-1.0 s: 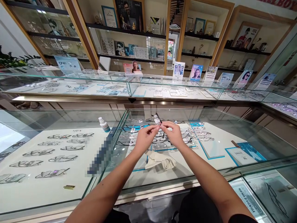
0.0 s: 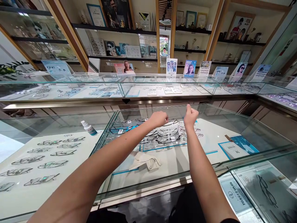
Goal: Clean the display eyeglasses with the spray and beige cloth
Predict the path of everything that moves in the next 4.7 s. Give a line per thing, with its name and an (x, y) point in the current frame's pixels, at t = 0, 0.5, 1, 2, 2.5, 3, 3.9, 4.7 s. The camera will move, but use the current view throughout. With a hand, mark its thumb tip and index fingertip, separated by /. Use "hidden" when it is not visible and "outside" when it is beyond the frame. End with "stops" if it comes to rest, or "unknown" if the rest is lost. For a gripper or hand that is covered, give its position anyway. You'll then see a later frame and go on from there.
thin dark-framed eyeglasses: (168, 121) (169, 122) (167, 119) (139, 125) (139, 128) (137, 126) (139, 128) (135, 130)
left hand: (166, 122)/(166, 123) (167, 124)/(167, 124) (165, 120)/(165, 119) (138, 128)/(139, 128) (137, 130)/(139, 131) (135, 128)/(136, 129) (137, 130)/(139, 131) (123, 123)/(125, 124)
right hand: (189, 104)/(191, 115) (188, 103)/(190, 114) (186, 104)/(189, 115) (143, 128)/(144, 129) (140, 134)/(143, 135) (156, 120)/(155, 120) (143, 133)/(142, 126) (147, 131)/(151, 131)

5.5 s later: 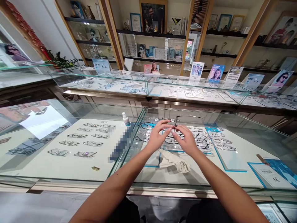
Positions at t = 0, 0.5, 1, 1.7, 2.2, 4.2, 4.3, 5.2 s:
thin dark-framed eyeglasses: (176, 126) (181, 124) (183, 123) (173, 129) (174, 129) (184, 121) (184, 121) (190, 118)
small white spray bottle with blue label: (126, 120) (125, 121) (137, 124) (161, 129) (163, 129) (124, 122) (125, 122) (127, 121)
left hand: (170, 128)/(172, 127) (130, 119)/(122, 117) unknown
right hand: (173, 133)/(172, 129) (180, 128)/(176, 129) (182, 126)/(179, 128) (173, 135)/(169, 137) (174, 135)/(169, 137) (186, 123)/(181, 124) (186, 123)/(181, 124) (190, 120)/(186, 121)

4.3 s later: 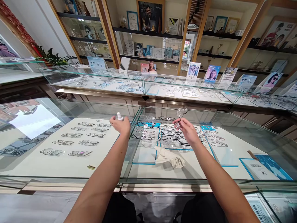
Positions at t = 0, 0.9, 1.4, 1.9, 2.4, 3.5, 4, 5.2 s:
thin dark-framed eyeglasses: (179, 120) (185, 116) (184, 116) (184, 116) (185, 116) (178, 120) (178, 120) (173, 123)
beige cleaning cloth: (170, 158) (174, 159) (176, 150) (174, 142) (166, 135) (169, 137) (169, 136) (163, 124)
right hand: (180, 121)/(176, 122) (185, 118)/(181, 120) (184, 118)/(181, 120) (184, 118)/(181, 120) (185, 118)/(182, 120) (182, 123)/(177, 126) (181, 124)/(176, 127) (177, 127)/(172, 132)

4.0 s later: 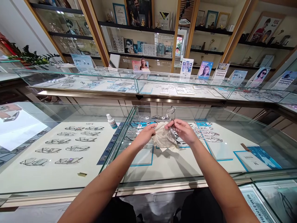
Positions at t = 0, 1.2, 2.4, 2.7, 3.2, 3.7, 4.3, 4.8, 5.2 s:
thin dark-framed eyeglasses: (171, 120) (167, 122) (162, 131) (161, 132) (162, 131) (161, 134) (162, 133) (162, 132) (161, 130)
beige cleaning cloth: (163, 136) (156, 125) (161, 124) (158, 127) (161, 124) (154, 131) (159, 127) (161, 126) (162, 123)
left hand: (158, 132)/(161, 128) (156, 123)/(154, 124) (161, 126)/(162, 128) (160, 126)/(159, 126) (162, 127)/(162, 127) (160, 128)/(158, 130) (161, 128)/(161, 126) (161, 127)/(160, 128) (160, 126)/(159, 124)
right hand: (174, 123)/(169, 127) (170, 126)/(166, 132) (161, 133)/(159, 140) (160, 134)/(158, 141) (160, 133)/(158, 140) (160, 136)/(157, 144) (160, 134)/(158, 143) stops

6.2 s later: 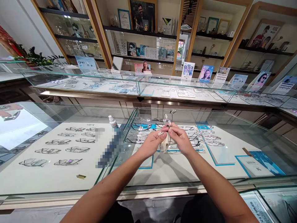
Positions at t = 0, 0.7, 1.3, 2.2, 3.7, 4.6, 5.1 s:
right hand: (169, 131)/(161, 131) (163, 138)/(159, 128) (165, 135)/(161, 125) (168, 131)/(166, 134) (169, 130)/(168, 131) (167, 132)/(167, 133) (168, 132)/(167, 132)

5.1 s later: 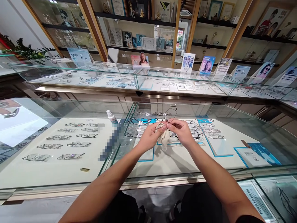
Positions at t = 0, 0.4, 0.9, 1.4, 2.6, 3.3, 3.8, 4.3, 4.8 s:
thin dark-framed eyeglasses: (168, 120) (169, 120) (168, 120) (189, 107) (168, 128) (164, 78) (164, 80) stops
beige cleaning cloth: (164, 134) (165, 135) (165, 137) (153, 133) (166, 156) stops
left hand: (167, 127)/(170, 127) (169, 129)/(170, 127) (168, 128)/(166, 132) (154, 119)/(158, 129) (166, 132)/(161, 120) (154, 87)/(135, 67) (154, 90)/(141, 72) (155, 90)/(142, 71) (157, 91)/(143, 74)
right hand: (167, 126)/(166, 126) (168, 124)/(167, 125) (166, 125)/(166, 126) (191, 109)/(190, 112) (173, 126)/(174, 131) (183, 96)/(194, 73) (182, 91)/(189, 72) (183, 90)/(187, 72) (181, 91)/(186, 74)

